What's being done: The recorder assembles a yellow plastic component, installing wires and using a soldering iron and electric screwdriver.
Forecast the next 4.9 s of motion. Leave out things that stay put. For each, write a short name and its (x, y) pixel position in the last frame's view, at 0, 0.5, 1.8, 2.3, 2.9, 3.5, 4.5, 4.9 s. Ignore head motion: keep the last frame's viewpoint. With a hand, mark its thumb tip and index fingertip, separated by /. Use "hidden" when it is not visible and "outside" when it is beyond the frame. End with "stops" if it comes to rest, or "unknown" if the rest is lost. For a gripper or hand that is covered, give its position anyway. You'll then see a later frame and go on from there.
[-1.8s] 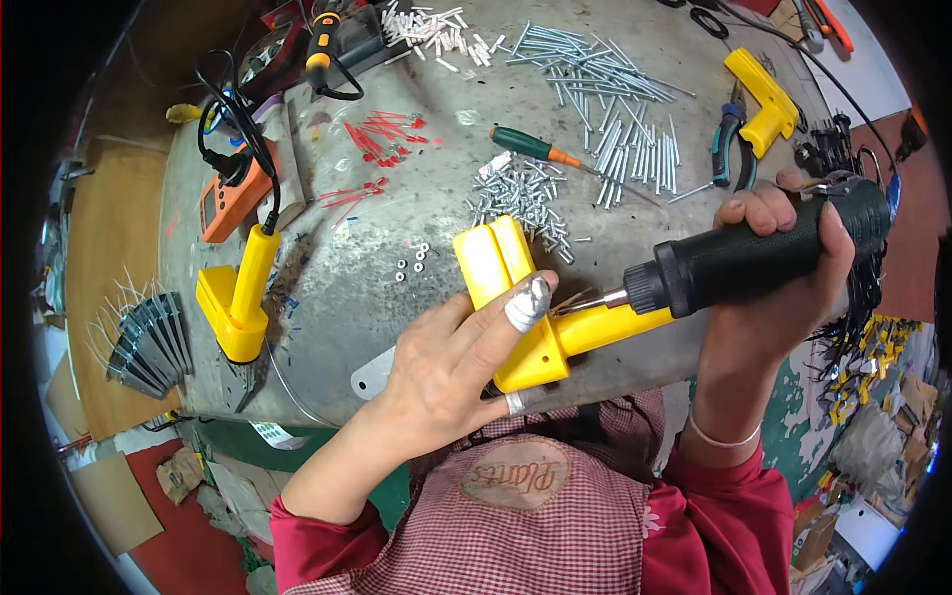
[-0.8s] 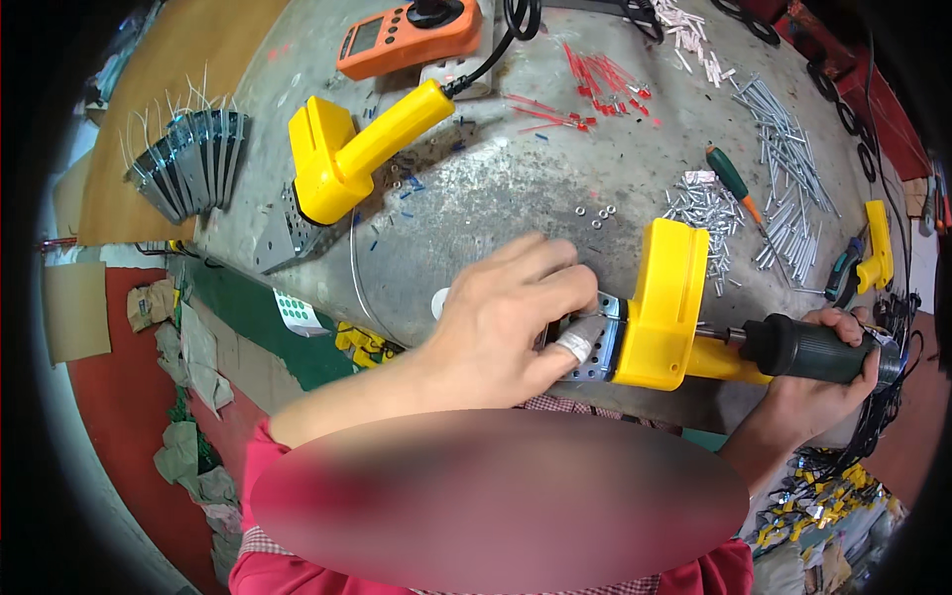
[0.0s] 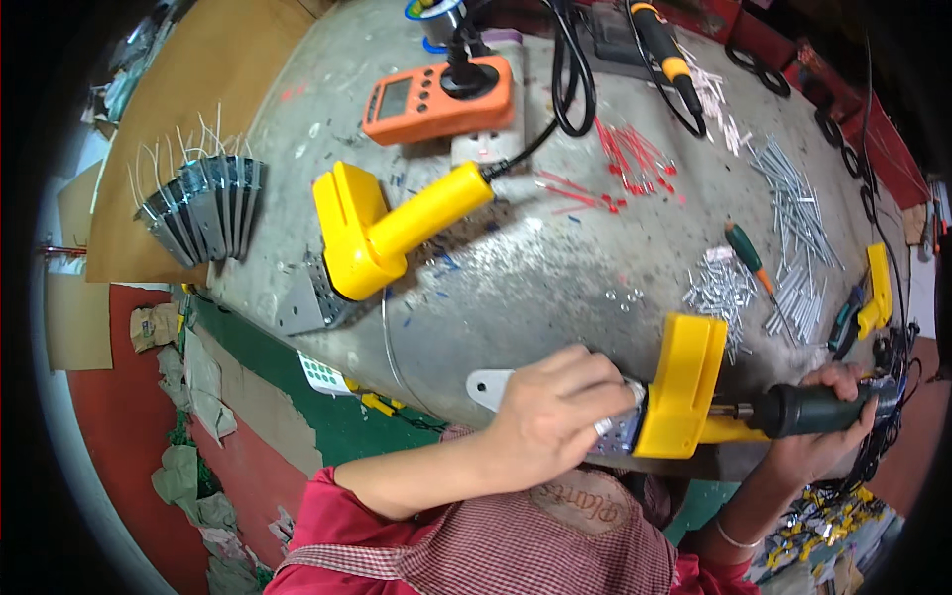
assembled yellow pipe welder with cord: (364, 253) (364, 253) (364, 253) (364, 253) (364, 253) (364, 253) (418, 214) (366, 440)
dark green electric screwdriver: (811, 409) (816, 411) (794, 456) (803, 450) (867, 388) stops
white sheet of green dot stickers: (323, 373) (323, 373) (323, 373) (323, 373) (359, 373) (357, 371) (329, 378) (329, 378)
left hand: (592, 415)/(625, 394) (594, 369)/(608, 342) (592, 439)/(602, 427) (594, 444)/(608, 422) (352, 386)/(318, 339) (354, 382)/(310, 338) (507, 218)/(500, 156) (420, 450)/(423, 416)
right hand: (869, 400)/(859, 371) (881, 414)/(873, 372) (853, 469)/(853, 433) (865, 451)/(859, 416) (458, 433)/(448, 414) (358, 375)/(357, 367) outside (688, 170)/(646, 136)

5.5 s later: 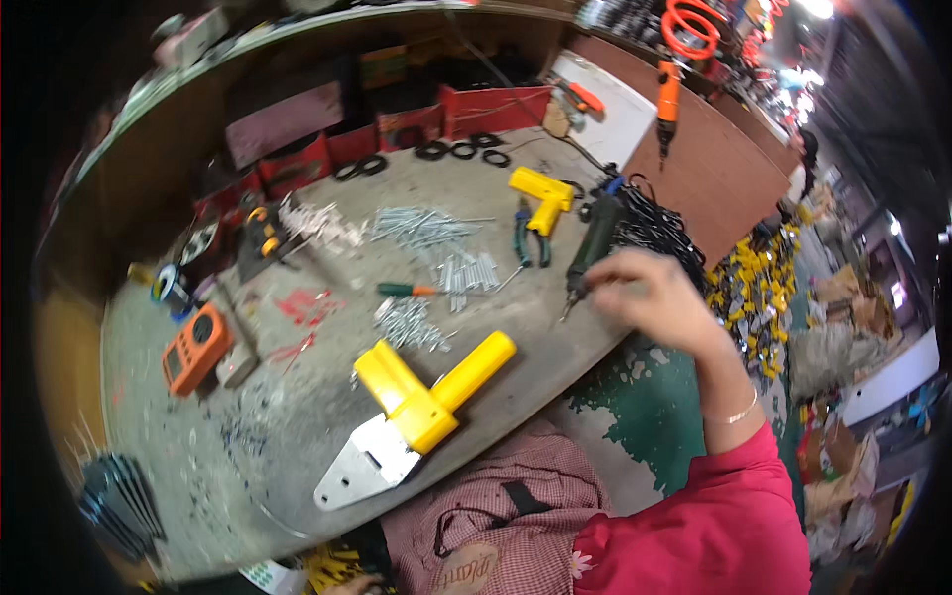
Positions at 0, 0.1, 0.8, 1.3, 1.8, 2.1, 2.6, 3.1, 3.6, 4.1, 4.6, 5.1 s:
yellow half-shell housing with metal heating plate: (421, 416) (421, 416) (397, 424) (393, 432) stops
black power cord with plug: hidden hidden (672, 177) (544, 322) (529, 300) (520, 290) (526, 285) (528, 292) (533, 288) stops
small white insulating sleeve: hidden hidden hidden hidden hidden hidden hidden (413, 369) (418, 377) (456, 359) (490, 343) (490, 335)
left hand: (381, 591)/(377, 576) (383, 569)/(375, 554) (432, 478)/(389, 423) (472, 481)/(474, 452) (370, 362)/(371, 330) (385, 308)/(380, 284) (395, 324)/(375, 291) (411, 365)/(370, 337) (420, 375)/(372, 345) (470, 407)/(454, 363) (382, 309)/(379, 284) (425, 353)/(386, 312)
right hand: (614, 292)/(608, 274) (682, 239)/(680, 234) (672, 206)/(665, 193) (582, 264)/(595, 220) (484, 415)/(487, 421) (476, 384)/(475, 395) (477, 379)/(467, 378) (462, 385)/(460, 391) (462, 394)/(461, 396) (454, 417)/(438, 351) (482, 353)/(485, 355) (469, 350)/(477, 350)

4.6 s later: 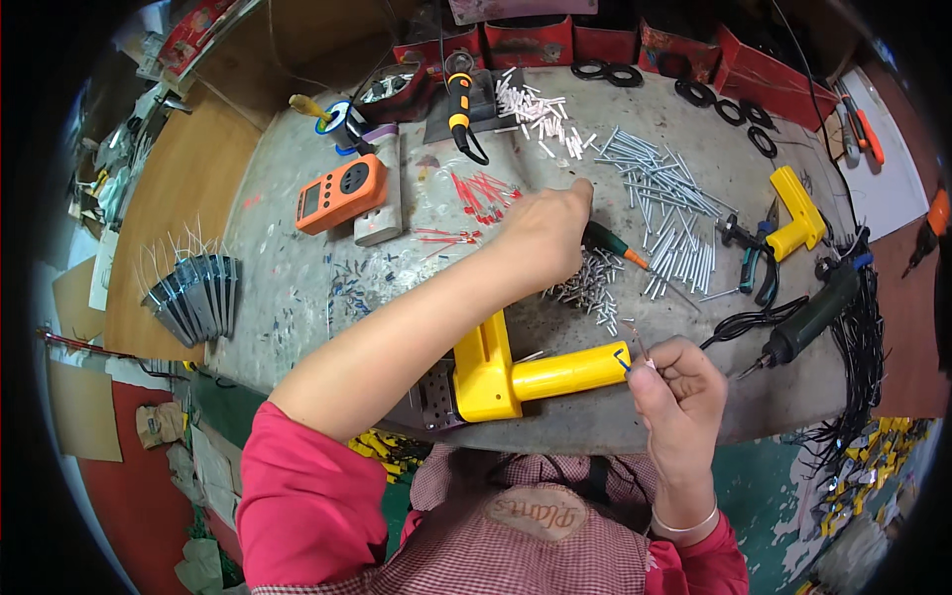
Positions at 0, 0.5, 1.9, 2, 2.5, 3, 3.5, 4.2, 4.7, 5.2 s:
black power cord with plug: (739, 324) (738, 335) (740, 340) (739, 339) (751, 337) (739, 342) (735, 338) (704, 349) (708, 341) (708, 362)
small white insulating sleeve: (650, 364) (655, 358) (653, 370) (661, 368) (654, 381) (649, 387) (617, 395) (574, 405) hidden hidden
small white insulating sleeve: hidden (554, 323) (562, 351) (555, 354) (595, 370) (605, 395) (613, 417) (567, 406) hidden hidden
left hand: (560, 239)/(570, 209) (573, 339)/(555, 264) (575, 364)/(552, 316) (578, 367)/(549, 317) (575, 373)/(555, 334) (604, 392)/(577, 329) (612, 425)/(616, 334) (381, 304)/(395, 270) (474, 230)/(492, 205) (510, 336)/(486, 287)
right hand: (634, 373)/(637, 373) (623, 360)/(632, 364) (626, 375)/(635, 376) (630, 372)/(640, 374) (618, 377)/(634, 383) (626, 396)/(632, 389) (643, 423)/(652, 418) (580, 417)/(570, 402) (591, 403)/(571, 406) (546, 355)/(553, 334)

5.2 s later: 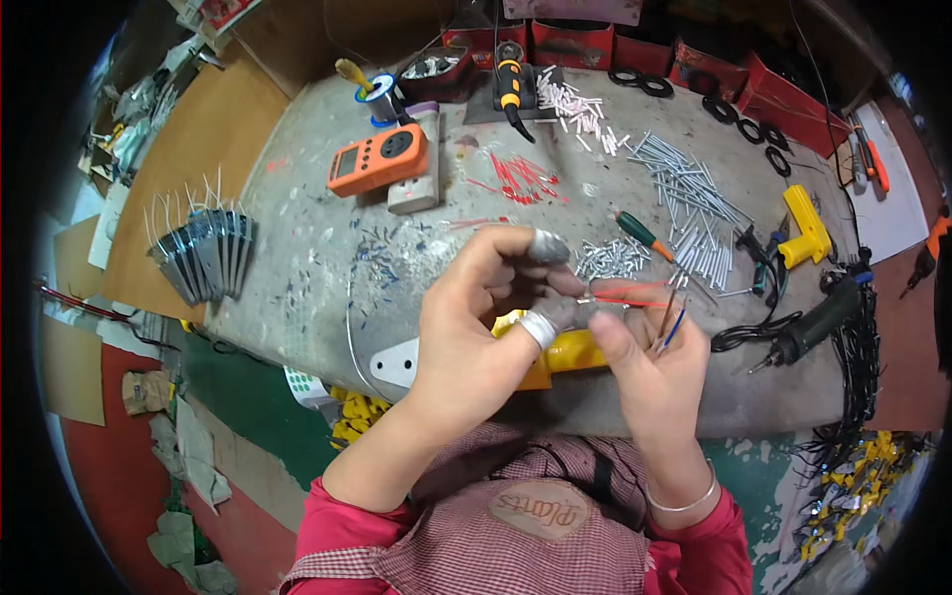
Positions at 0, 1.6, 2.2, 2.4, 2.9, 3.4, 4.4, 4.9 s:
yellow half-shell housing with metal heating plate: (538, 361) (502, 375) (518, 347) (511, 355) stops
black power cord with plug: (739, 336) hidden (691, 336) (681, 336) (683, 344) (687, 340) (678, 342) (659, 346)
red indicator light with red leads: (622, 297) (440, 346) (519, 354) (526, 356) (544, 358) (523, 384) (508, 397) (507, 404)
left hand: (560, 298)/(542, 247) (427, 349)/(404, 283) (491, 357)/(500, 286) (492, 355)/(508, 287) (514, 364)/(524, 290) (535, 368)/(552, 288) (526, 365)/(531, 277) (522, 375)/(545, 296)
right hand: (592, 320)/(596, 303) (640, 399)/(651, 351) (561, 375)/(555, 352) (563, 400)/(568, 385) (585, 377)/(581, 357) (577, 365)/(585, 362) (563, 365)/(567, 357) (559, 385)/(562, 369)

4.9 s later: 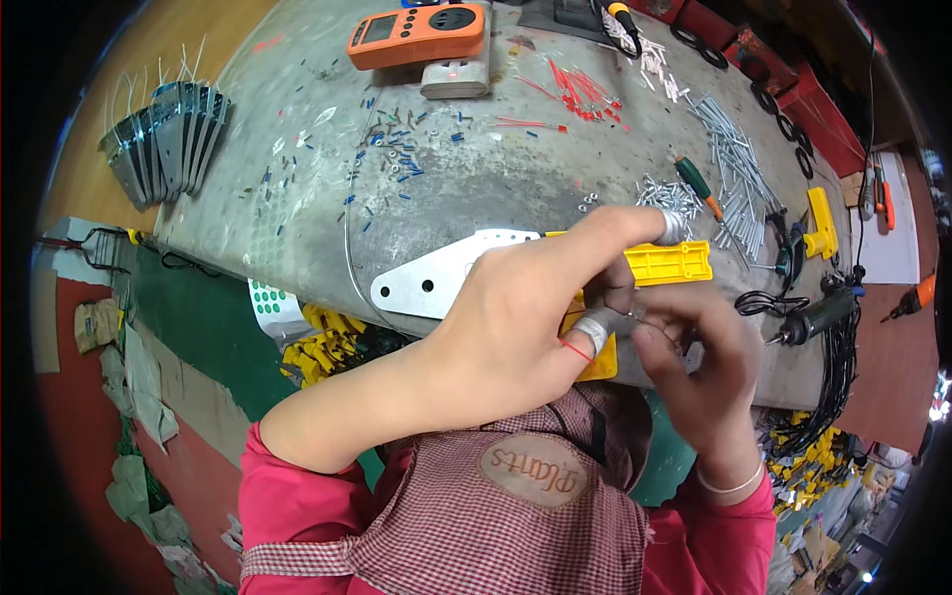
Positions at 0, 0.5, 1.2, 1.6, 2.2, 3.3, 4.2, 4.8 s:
red indicator light with red leads: (574, 348) (571, 354) (553, 306) (567, 306) (604, 326) hidden hidden hidden
left hand: (590, 313)/(659, 223) (595, 316)/(650, 238) (567, 334)/(591, 240) (558, 305)/(518, 209) (587, 267)/(622, 166) (606, 287)/(637, 202) (601, 295)/(659, 214) (602, 301)/(679, 238)
right hand: (634, 329)/(640, 311) (625, 338)/(643, 312) (625, 347)/(638, 338) (617, 291)/(620, 258) (644, 307)/(652, 295) (658, 360)/(686, 336) (641, 293)/(635, 295) (632, 326)/(632, 306)

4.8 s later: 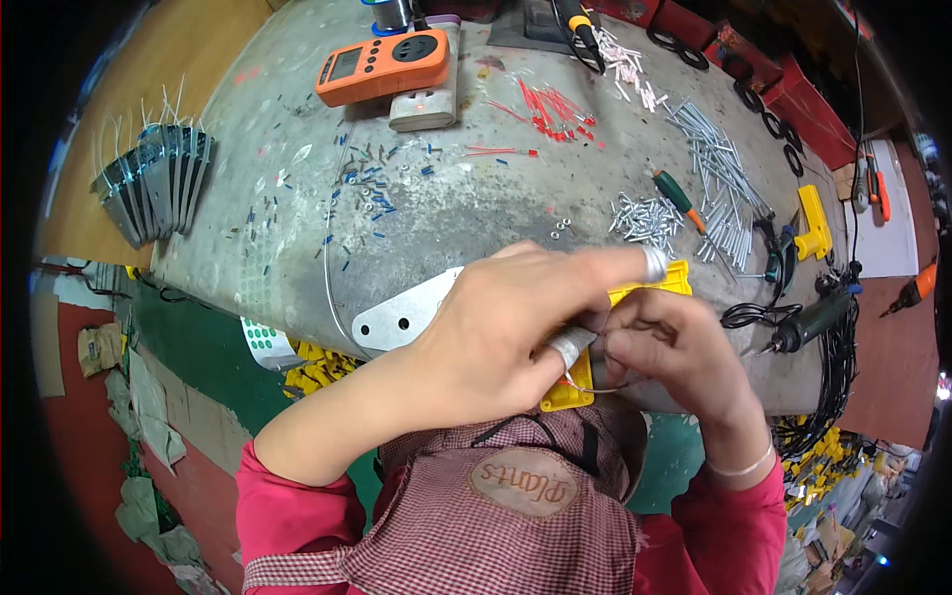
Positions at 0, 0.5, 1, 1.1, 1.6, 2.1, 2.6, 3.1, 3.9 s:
black power cord with plug: (747, 315) (747, 312) (722, 348) stops
red indicator light with red leads: hidden hidden (521, 351) (521, 351) (521, 351) (521, 351) (540, 365) (553, 358) (551, 355)
black and orange soldering iron: (574, 18) (574, 18) (574, 18) (574, 18) (574, 18) (631, 6) (836, 320) (808, 309) (811, 308)
strand of solder wire: (327, 283) (327, 283) (327, 283) (327, 288) (326, 266) (337, 295) (561, 350) (579, 348) (570, 344)
left hand: (573, 331)/(644, 269) (568, 328)/(616, 229) (362, 349)/(374, 287) (357, 363)/(360, 316) (348, 350)/(355, 332) (346, 372)/(358, 346) (520, 321)/(540, 271) (564, 304)/(575, 263) (523, 314)/(561, 284)
right hand: (606, 353)/(606, 333) (609, 341)/(615, 337) (711, 466)/(723, 456) (606, 565)/(576, 577) (786, 335)/(766, 326) (616, 21)/outside (881, 280)/(856, 260) (843, 267)/(814, 261) (840, 272)/(819, 260)

